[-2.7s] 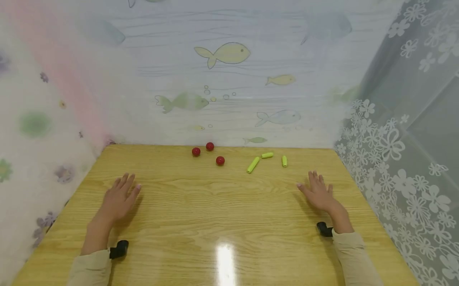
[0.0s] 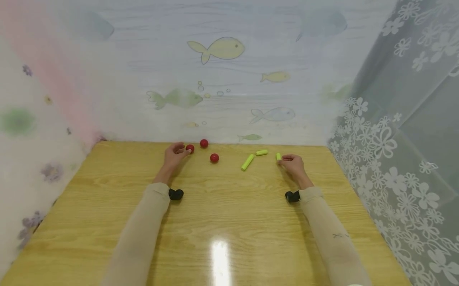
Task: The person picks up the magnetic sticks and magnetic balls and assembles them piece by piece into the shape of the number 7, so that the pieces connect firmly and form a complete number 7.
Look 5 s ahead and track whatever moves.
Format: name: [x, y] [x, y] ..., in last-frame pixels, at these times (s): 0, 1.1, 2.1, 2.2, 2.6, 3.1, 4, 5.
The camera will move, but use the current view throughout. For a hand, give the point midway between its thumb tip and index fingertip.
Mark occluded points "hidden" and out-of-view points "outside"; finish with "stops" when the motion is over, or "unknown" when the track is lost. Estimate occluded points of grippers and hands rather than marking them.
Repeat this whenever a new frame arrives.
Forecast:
red magnetic ball: [190, 149] [191, 154] [189, 156] [188, 156] [186, 155] [192, 156] [201, 163] [209, 171]
short yellow-green magnetic stick: [278, 158] [279, 161] [278, 163] [278, 163] [275, 164] [264, 165] [240, 178] [231, 174]
left hand: [184, 147] [190, 153] [187, 155] [186, 155] [184, 154] [190, 155] [200, 162] [207, 171]
right hand: [278, 159] [280, 163] [280, 163] [279, 163] [276, 162] [265, 164] [240, 177] [231, 175]

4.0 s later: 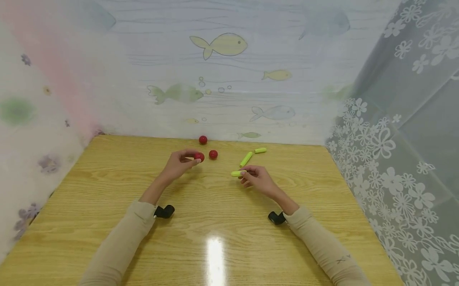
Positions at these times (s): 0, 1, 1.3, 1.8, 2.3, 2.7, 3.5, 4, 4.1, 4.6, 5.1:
red magnetic ball: [199, 157] [207, 166] [209, 167] [211, 167] [212, 167] [212, 168] [211, 170] [210, 171] [210, 171] [208, 172] [206, 170]
short yellow-green magnetic stick: [238, 173] [229, 169] [228, 167] [226, 167] [225, 167] [225, 168] [223, 170] [223, 172] [223, 172] [221, 173] [219, 172]
left hand: [198, 157] [206, 165] [207, 167] [208, 167] [209, 168] [210, 168] [209, 171] [208, 172] [208, 172] [208, 172] [205, 170]
right hand: [238, 173] [229, 170] [227, 168] [226, 167] [225, 168] [225, 168] [224, 170] [223, 173] [223, 174] [224, 174] [228, 173]

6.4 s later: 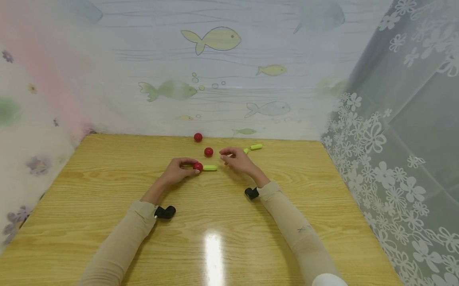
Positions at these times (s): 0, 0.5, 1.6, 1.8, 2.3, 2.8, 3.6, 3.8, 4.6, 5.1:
red magnetic ball: [209, 152] [209, 152] [208, 152] [208, 152] [208, 154] [210, 151] [212, 147] [213, 147] [218, 152] [221, 160]
right hand: [218, 155] [213, 152] [208, 151] [207, 151] [205, 153] [207, 152] [210, 146] [210, 147] [216, 152] [219, 160]

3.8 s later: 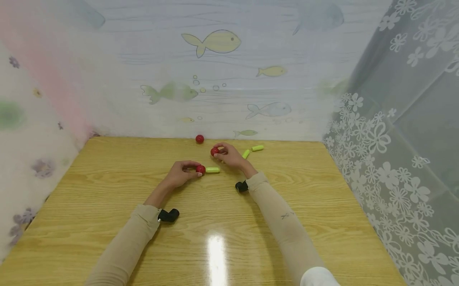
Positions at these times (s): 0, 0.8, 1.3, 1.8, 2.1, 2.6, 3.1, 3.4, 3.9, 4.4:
red magnetic ball: [215, 152] [221, 157] [224, 165] [225, 168] stops
right hand: [212, 151] [218, 156] [222, 164] [223, 168] [223, 169] [224, 170] [224, 170] [224, 169] [230, 158] [240, 146]

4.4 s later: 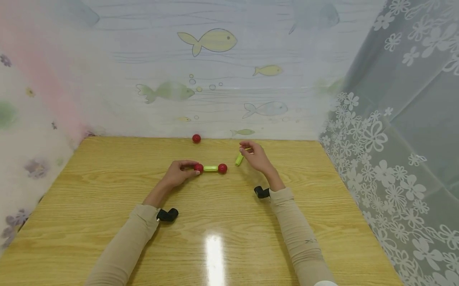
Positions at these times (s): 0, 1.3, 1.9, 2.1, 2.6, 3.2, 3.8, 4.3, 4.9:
right hand: [238, 147] [244, 155] [242, 157] [242, 157] [240, 157] [239, 157] [239, 156] [238, 155] [235, 159]

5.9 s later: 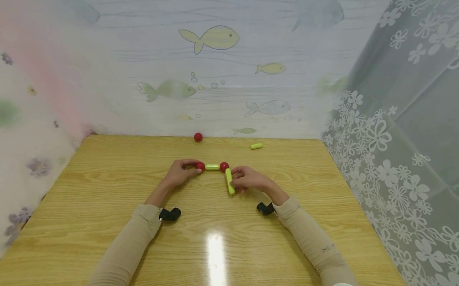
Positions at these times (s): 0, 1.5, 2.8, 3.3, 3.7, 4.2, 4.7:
right hand: [228, 179] [225, 181] [225, 179] [224, 180] [224, 179] [226, 178] [236, 171]

